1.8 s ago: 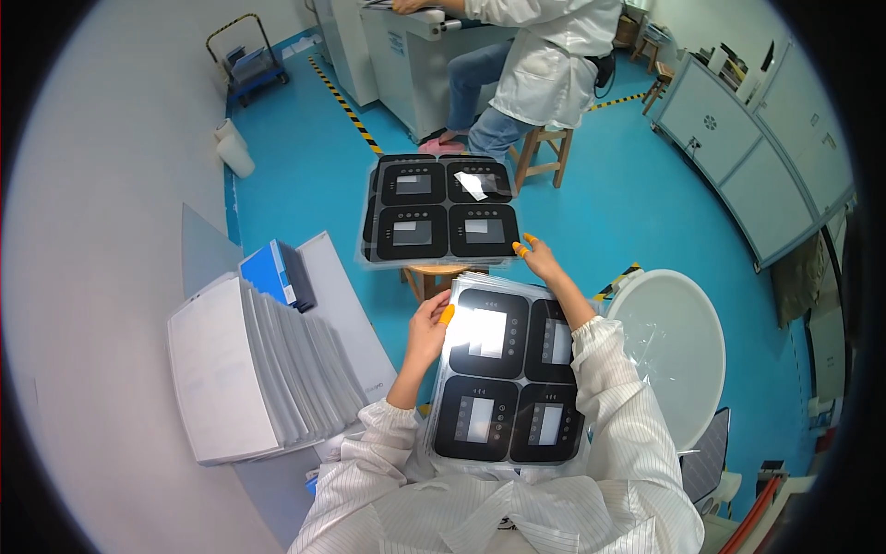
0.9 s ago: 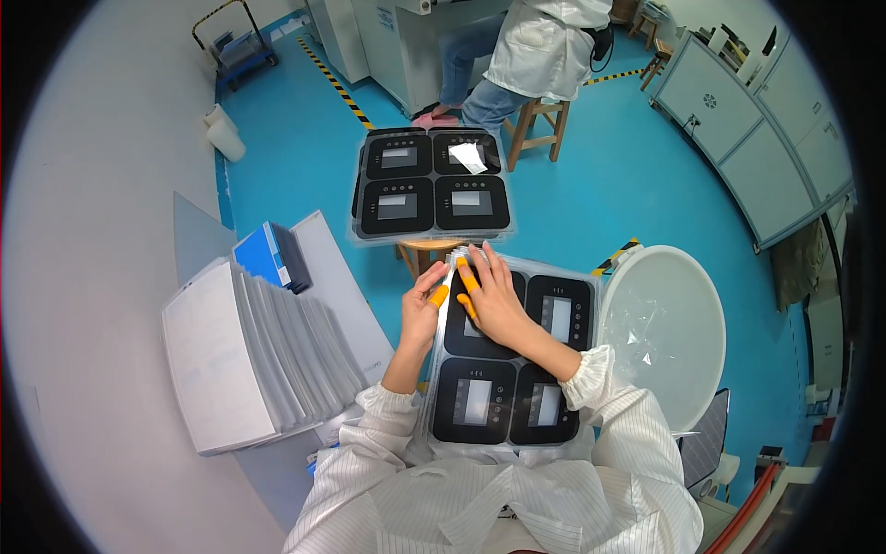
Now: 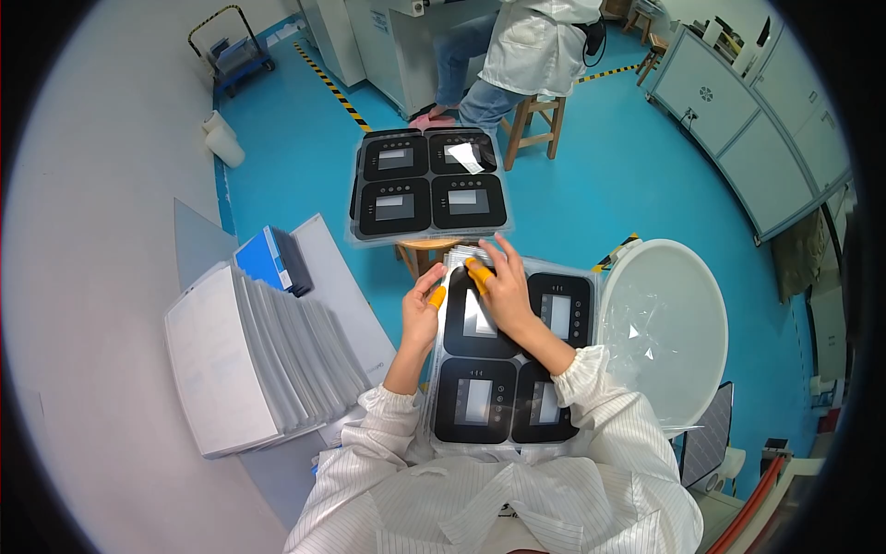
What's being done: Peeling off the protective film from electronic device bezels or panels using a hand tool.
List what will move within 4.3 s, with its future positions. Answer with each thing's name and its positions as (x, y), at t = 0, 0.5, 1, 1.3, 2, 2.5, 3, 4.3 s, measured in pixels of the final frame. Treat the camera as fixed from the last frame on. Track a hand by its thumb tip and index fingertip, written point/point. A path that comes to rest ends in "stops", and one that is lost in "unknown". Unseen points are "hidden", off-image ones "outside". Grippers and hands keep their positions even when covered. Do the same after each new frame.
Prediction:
sheet of four black bezels: (521, 361) (517, 361) (522, 362) (502, 340) (385, 125) (426, 165) (422, 174) (422, 174)
clear protective film: hidden (474, 289) (477, 286) (474, 291) (677, 343) (638, 346) (635, 351) hidden
left hand: (439, 301)/(446, 270) (430, 279)/(439, 264) (453, 264)/(465, 258) (415, 231)/(426, 237) (313, 193)/(317, 179) (347, 213)/(355, 201) (365, 239)/(330, 232) (449, 294)/(446, 270)
right hand: (480, 278)/(474, 260) (481, 306)/(483, 297) (491, 297)/(488, 271) (499, 323)/(491, 316) (694, 369)/(707, 365) (659, 368)/(652, 366) (669, 285)/(669, 273) (469, 274)/(458, 256)

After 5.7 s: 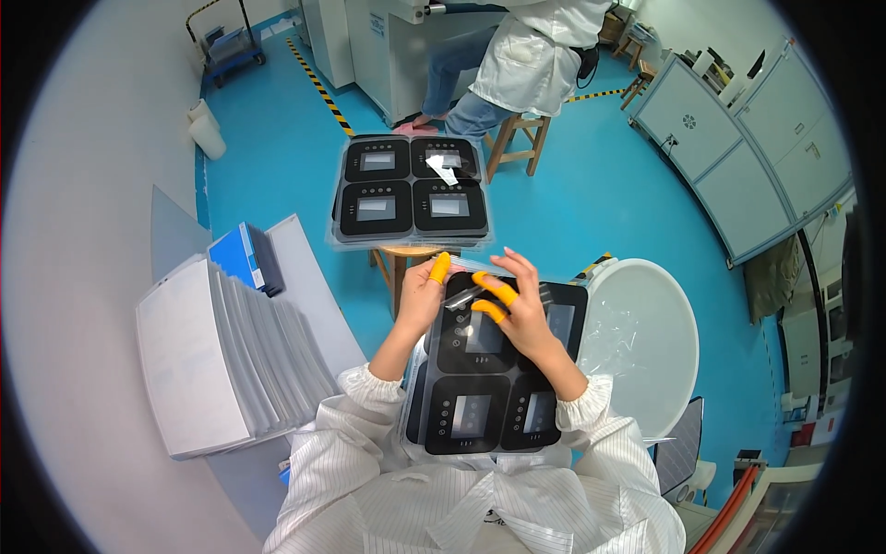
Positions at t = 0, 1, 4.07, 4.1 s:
sheet of four black bezels: (512, 374) (414, 139) (406, 183) (406, 183)
clear protective film: (468, 298) (636, 362) (618, 352) (618, 352)
left hand: (445, 261)/(461, 269) (323, 205)/(329, 192) (419, 311)/(430, 303) (420, 310)/(430, 302)
right hand: (482, 306)/(483, 284) (658, 371)/(673, 366) (453, 287)/(445, 263) (453, 284)/(446, 260)

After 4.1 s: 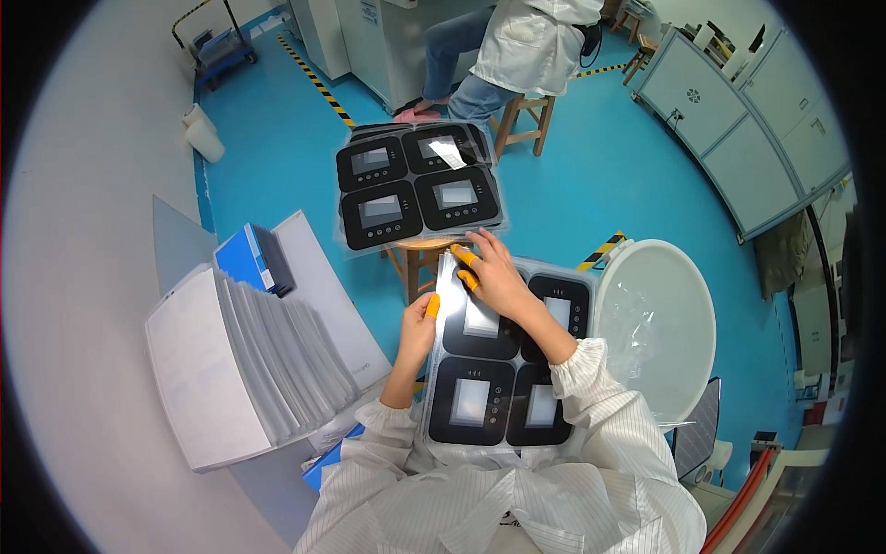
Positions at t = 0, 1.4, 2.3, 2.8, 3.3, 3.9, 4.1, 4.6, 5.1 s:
sheet of four black bezels: (518, 363) (519, 364) (517, 363) (521, 365) (414, 273) (418, 121) (411, 150) (410, 179) (410, 179)
clear protective film: hidden hidden (460, 291) (472, 283) (491, 293) (690, 331) (644, 368) (657, 360) (642, 348)
left hand: (434, 306)/(444, 297) (438, 309)/(445, 277) (435, 303)/(437, 284) (446, 256)/(463, 259) (289, 199)/(303, 196) (311, 179)/(320, 164) (318, 202)/(327, 184) (335, 232)/(300, 225) (387, 278)/(390, 267)
right hand: (467, 278)/(459, 254) (469, 291)/(465, 256) (474, 305)/(480, 296) (481, 299)/(490, 266) (581, 352)/(576, 349) (688, 361)/(704, 362) (604, 374)/(608, 362) (642, 370)/(648, 377) (606, 356)/(602, 349)

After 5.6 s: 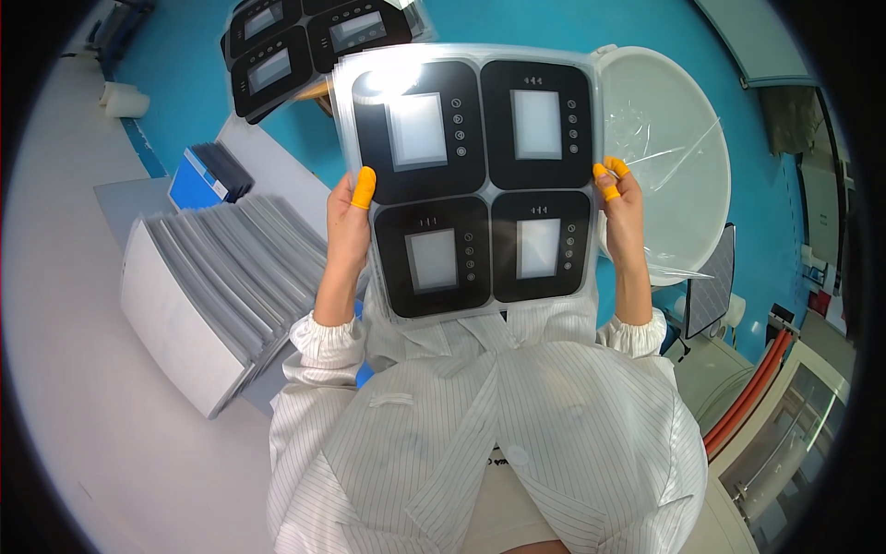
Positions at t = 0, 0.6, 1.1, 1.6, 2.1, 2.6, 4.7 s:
sheet of four black bezels: (489, 193) (490, 198) (480, 192) (484, 204) (482, 197) (497, 181) (491, 174)
left hand: (370, 177)/(380, 172) (394, 195)/(377, 147) (434, 215)/(435, 165) (394, 212)/(388, 173) (365, 198)/(362, 147) (398, 176)/(395, 132) unknown
right hand: (600, 172)/(598, 161) (589, 150)/(597, 129) (434, 90)/(430, 67) (408, 91)/(404, 71) (411, 96)/(398, 75) (417, 88)/(422, 66) (416, 104)/(408, 73)

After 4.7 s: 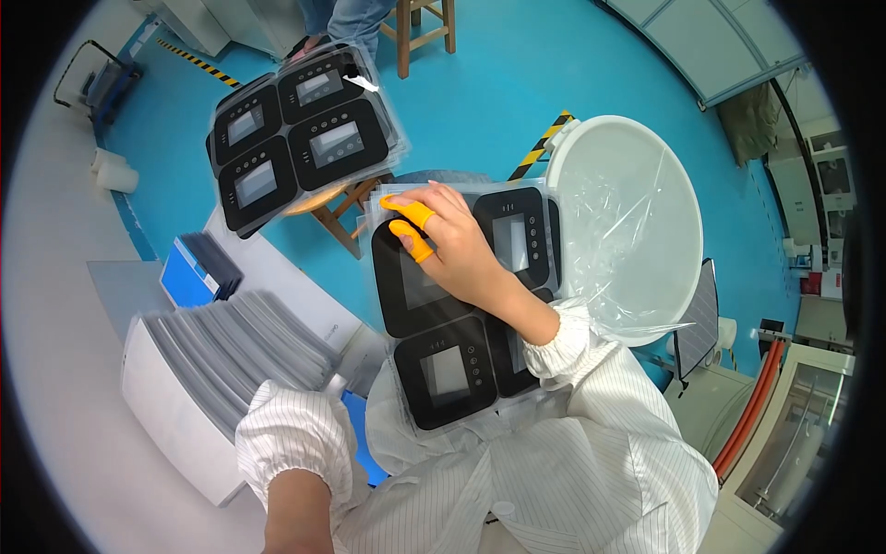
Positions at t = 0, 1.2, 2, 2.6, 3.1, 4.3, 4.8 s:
sheet of four black bezels: (482, 310) (482, 313) (473, 323) (463, 320) (257, 203) (259, 120) (259, 124)
clear protective film: hidden hidden hidden (372, 269) (474, 229) (616, 258) (616, 258)
right hand: (404, 235)/(394, 206) (408, 235)/(397, 207) (393, 235)/(384, 216) (410, 274)/(401, 266) (652, 245)/(637, 248) (651, 221)/(646, 211) (462, 208)/(451, 181)

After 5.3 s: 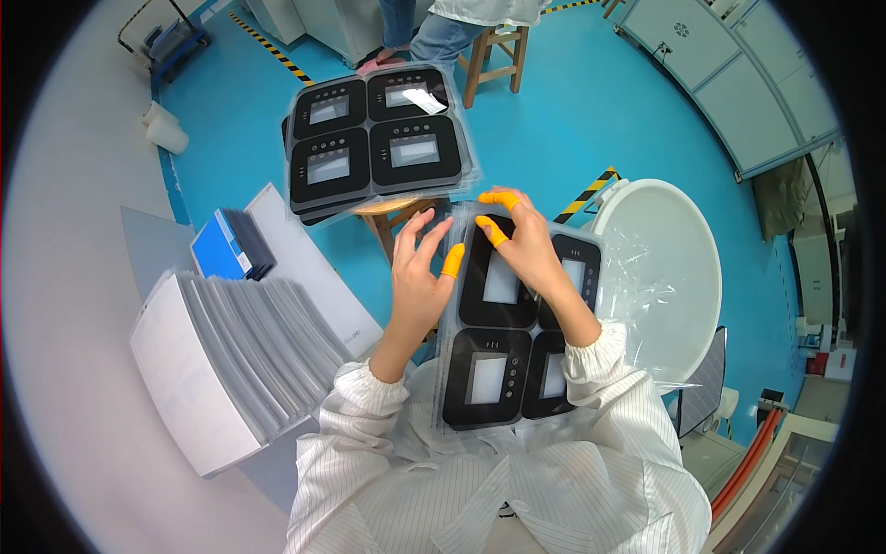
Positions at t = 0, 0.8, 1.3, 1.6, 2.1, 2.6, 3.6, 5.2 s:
sheet of four black bezels: (536, 330) (530, 334) (527, 336) (527, 334) (481, 305) (251, 118) (356, 127) (388, 137)
clear protective film: hidden hidden hidden (468, 247) (489, 256) (721, 341) (692, 351) (657, 284)
left hand: (446, 257)/(453, 226) (450, 266)/(458, 252) (445, 270)/(454, 255) (448, 264)/(456, 246) (344, 195)/(370, 196) (179, 218)/(183, 199) (266, 206)/(272, 190) (372, 213)/(386, 212)
right hand: (487, 225)/(488, 201) (477, 244)/(476, 206) (482, 254)/(481, 237) (478, 256)/(480, 244) (540, 314)/(538, 312) (722, 315)/(726, 308) (707, 332)/(701, 316) (488, 159)/(482, 150)

